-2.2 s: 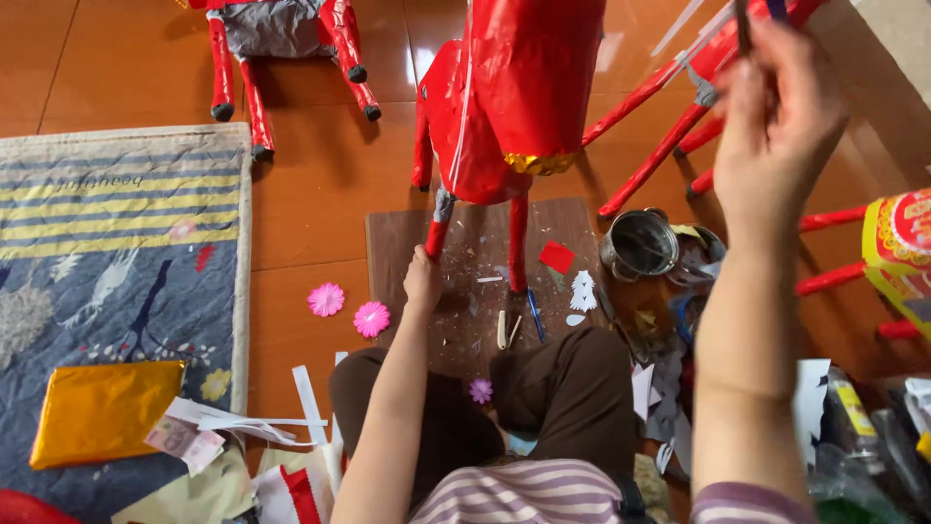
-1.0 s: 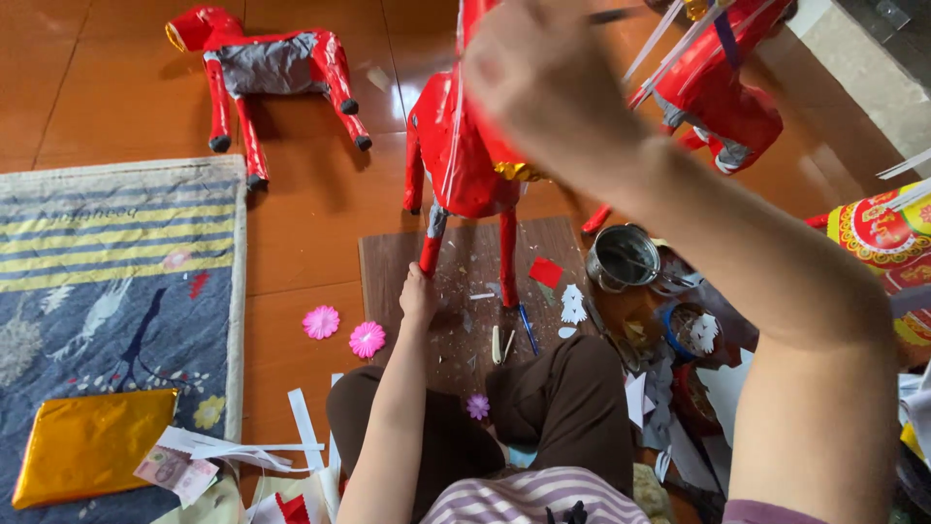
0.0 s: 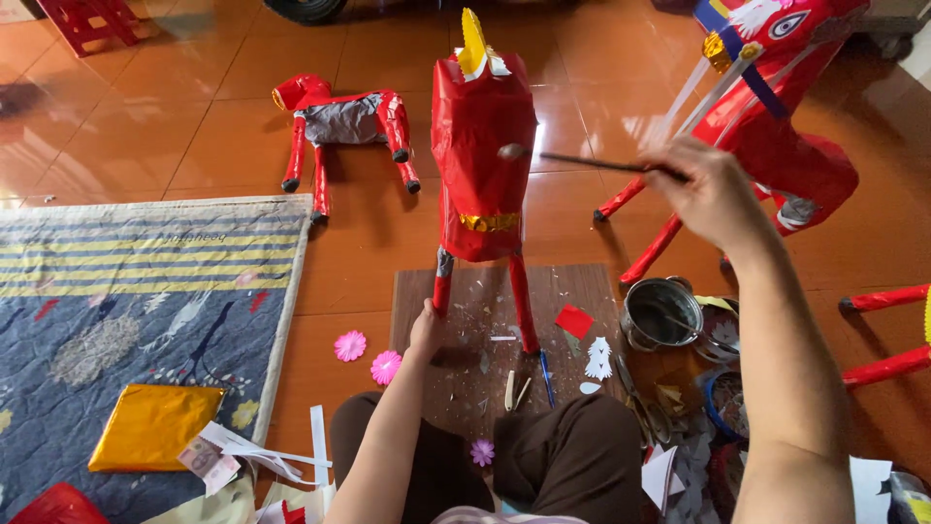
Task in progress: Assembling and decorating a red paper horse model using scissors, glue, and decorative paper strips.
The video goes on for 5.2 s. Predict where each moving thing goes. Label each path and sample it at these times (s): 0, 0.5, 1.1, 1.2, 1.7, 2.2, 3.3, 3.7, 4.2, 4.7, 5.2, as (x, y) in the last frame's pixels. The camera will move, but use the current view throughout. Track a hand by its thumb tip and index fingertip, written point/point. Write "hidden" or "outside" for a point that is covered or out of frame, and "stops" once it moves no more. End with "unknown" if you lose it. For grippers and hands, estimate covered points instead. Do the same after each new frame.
red paper horse model: (483, 175) (483, 175) (484, 178) (485, 178) (498, 248) stops
thin glue brush: (594, 163) (584, 117) (567, 153) (587, 126) (675, 316) (695, 331) (670, 337) stops
left hand: (439, 318)/(435, 308) (438, 325)/(436, 319) (437, 324)/(434, 315) (436, 326)/(434, 316) (402, 350)/(390, 326) (267, 479)/(262, 477) (302, 448)/(301, 441) (404, 378)/(401, 375) stops
right hand: (642, 181)/(632, 170) (644, 145)/(623, 127) (632, 179)/(612, 156) (639, 178)/(622, 156) (682, 345)/(681, 334) (673, 352)/(667, 345) (638, 396)/(641, 398) (699, 482)/(697, 494) (714, 521)/(714, 515) outside/(711, 521) (756, 520)/(751, 523)

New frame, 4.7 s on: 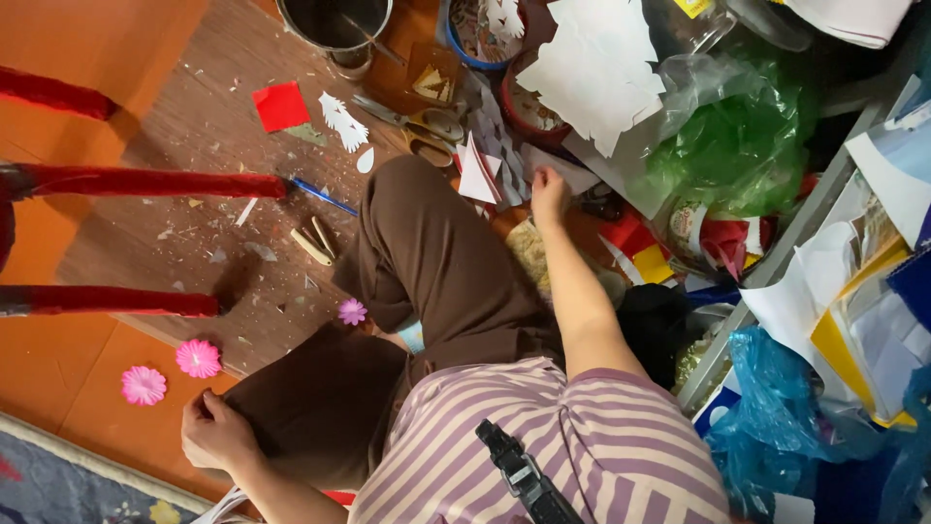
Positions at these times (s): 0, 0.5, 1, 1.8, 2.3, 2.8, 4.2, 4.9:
folded white paper sheet: (618, 163) (618, 163) (618, 163) (618, 163) (618, 163) (618, 163) (618, 163) (635, 145)
gray patterned paper cutout: (492, 134) (492, 134) (492, 134) (492, 134) (492, 134) (483, 114) (497, 145) (497, 145)
left hand: (205, 393)/(205, 394) (204, 393)/(205, 395) (204, 390)/(206, 394) (208, 383)/(208, 386) (214, 387)/(213, 387) (217, 388)/(219, 390) (203, 388)/(204, 391) (225, 391)/(221, 388)
right hand: (537, 173)/(534, 170) (558, 143)/(557, 149) (562, 156)/(563, 157) (599, 198)/(594, 200) (495, 177)/(526, 152) (489, 181)/(483, 144) (552, 179)/(564, 164) (658, 189)/(666, 170)

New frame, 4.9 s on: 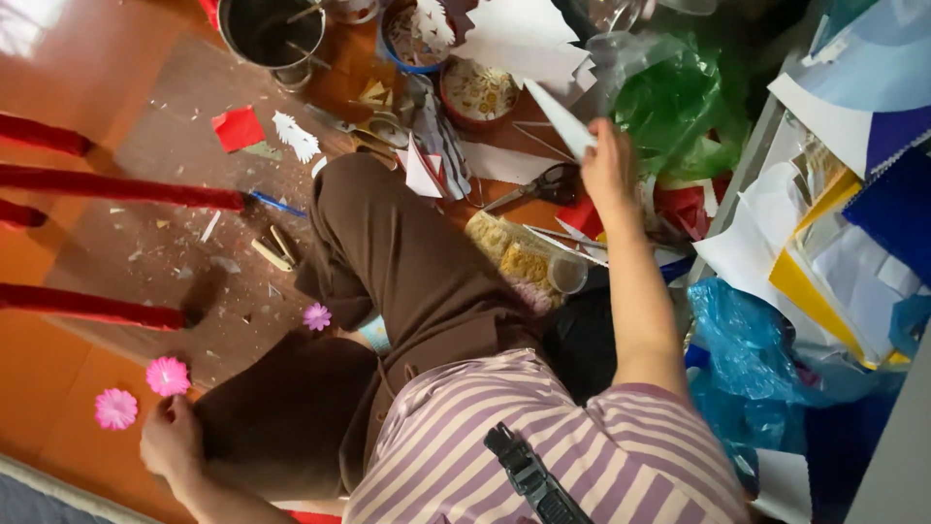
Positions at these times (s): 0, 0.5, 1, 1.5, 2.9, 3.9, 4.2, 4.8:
folded white paper sheet: (561, 119) (368, 281) (374, 282) (363, 288) (112, 514) (103, 522) (128, 503) (156, 483)
black pinking scissors: (541, 186) (541, 186) (529, 199) (554, 206) (322, 409) (310, 413) (301, 405) (302, 406)
left hand: (181, 396)/(181, 396) (330, 309)/(325, 293) (362, 302)/(362, 300) (373, 314)/(357, 308) (162, 519)/outside outside (174, 511)/outside (197, 495)/(177, 508)
right hand: (585, 154)/(587, 133) (405, 307)/(382, 292) (553, 183)/(546, 173) (572, 212)/(546, 191) (345, 454)/(299, 426) (336, 457)/(302, 437) (324, 451)/(285, 427) (315, 451)/(285, 436)

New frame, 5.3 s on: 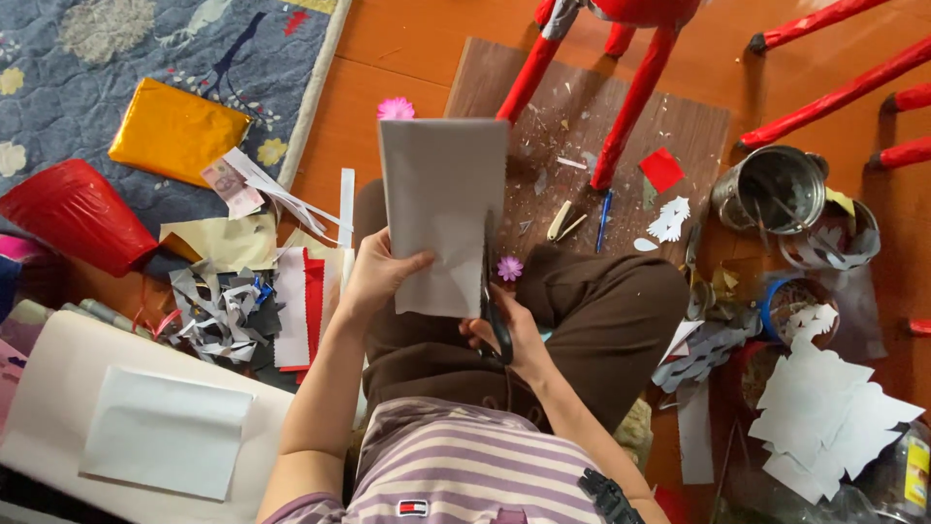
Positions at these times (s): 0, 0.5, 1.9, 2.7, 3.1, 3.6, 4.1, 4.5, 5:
folded white paper sheet: (442, 215) (449, 244) (453, 272) (413, 289) (480, 275) (775, 471) (750, 469) stops
black pinking scissors: (492, 294) (497, 295) (492, 286) (500, 274) (560, 295) outside (665, 334) (584, 244) (548, 269)
blue and white zigzag paper strips: hidden hidden (504, 238) hidden hidden (503, 266) (553, 245) (557, 204) (523, 199)
left hand: (444, 261)/(428, 242) (451, 287)/(438, 270) (407, 220)/(447, 222) (408, 236)/(425, 235) (466, 243)/(474, 244) (506, 254)/(514, 254) (559, 247)/(563, 248) (563, 213)/(571, 206) (532, 216)/(531, 179)
right hand: (467, 323)/(474, 289) (470, 319)/(483, 283) (457, 323)/(472, 287) (463, 303)/(487, 264) (531, 316)/(558, 281) (809, 509)/(839, 516) (634, 346)/(673, 329) (538, 276)/(578, 236) (528, 304)/(532, 261)

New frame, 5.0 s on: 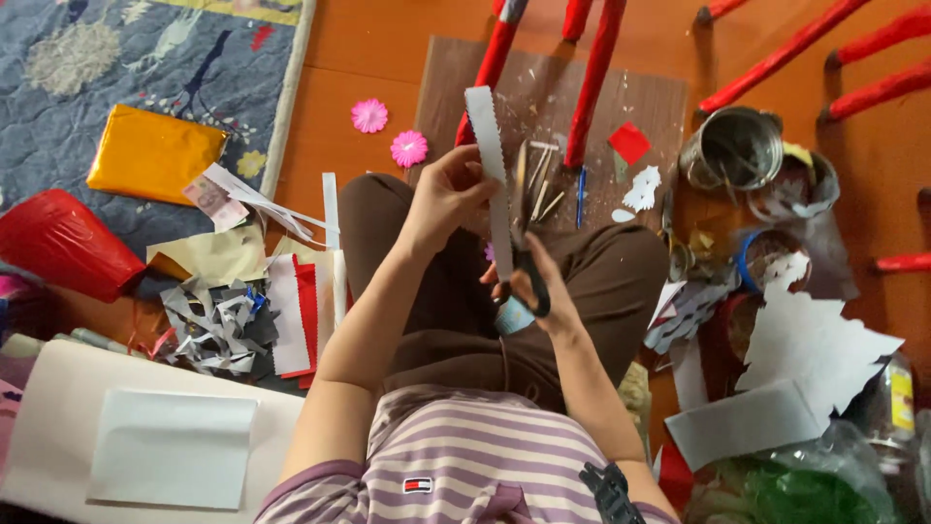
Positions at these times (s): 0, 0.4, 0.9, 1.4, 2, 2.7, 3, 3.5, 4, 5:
black pinking scissors: (524, 240) (501, 259) (496, 260) (491, 261) (400, 274) (336, 276) (324, 281) (349, 266) (672, 344) (649, 412)
blue and white zigzag paper strips: (492, 175) (477, 162) (476, 163) (473, 181) (361, 227) (299, 247) (295, 271) (300, 264) (454, 237) (554, 279)
left hand: (502, 189)/(497, 155) (483, 168)/(482, 137) (480, 172)/(481, 144) (481, 206)/(473, 159) (323, 160)/(331, 182) (264, 208)/(282, 234) (255, 226)/(277, 249) (270, 240)/(283, 240) (457, 216)/(474, 220) (583, 274)/(574, 271)
right hand: (508, 275)/(508, 235) (473, 291)/(491, 235) (471, 288)/(486, 240) (465, 286)/(479, 241) (388, 315)/(386, 253) (334, 320)/(318, 257) (329, 318)/(316, 266) (358, 303)/(357, 257) (653, 346)/(684, 338) (623, 331)/(631, 320)

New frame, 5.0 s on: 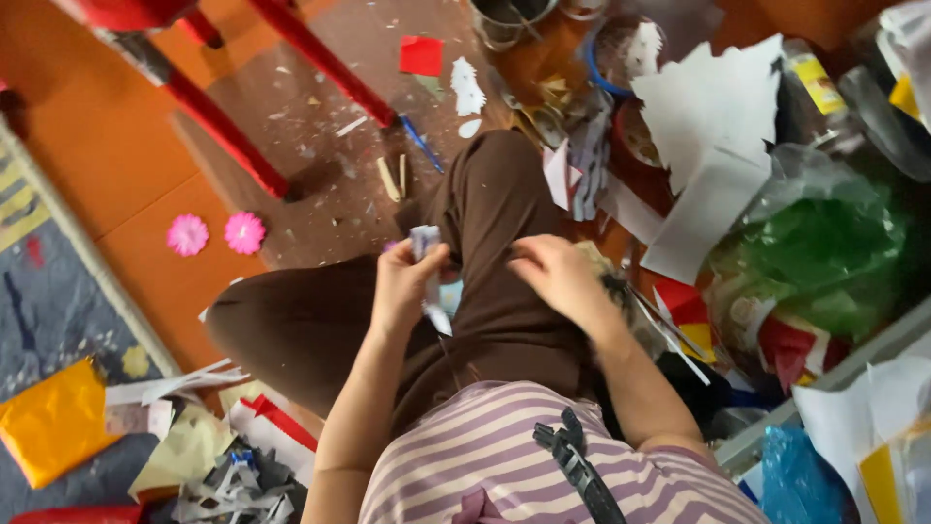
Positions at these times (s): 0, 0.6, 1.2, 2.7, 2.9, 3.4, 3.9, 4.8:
blue and white zigzag paper strips: (428, 274) (427, 274) (439, 272) outside outside (553, 27) (522, 145) (547, 185)
left hand: (447, 248)/(439, 250) (403, 244)/(418, 249) (433, 251)/(439, 246) (464, 249)/(466, 251) (453, 218)/(450, 219) (581, 157)/(567, 145) (450, 223)/(446, 198) (417, 284)/(423, 271)
right hand: (519, 266)/(520, 248) (448, 250)/(447, 246) (449, 258)/(454, 245) outside outside outside (600, 93)/(596, 99) (624, 154)/(620, 152)

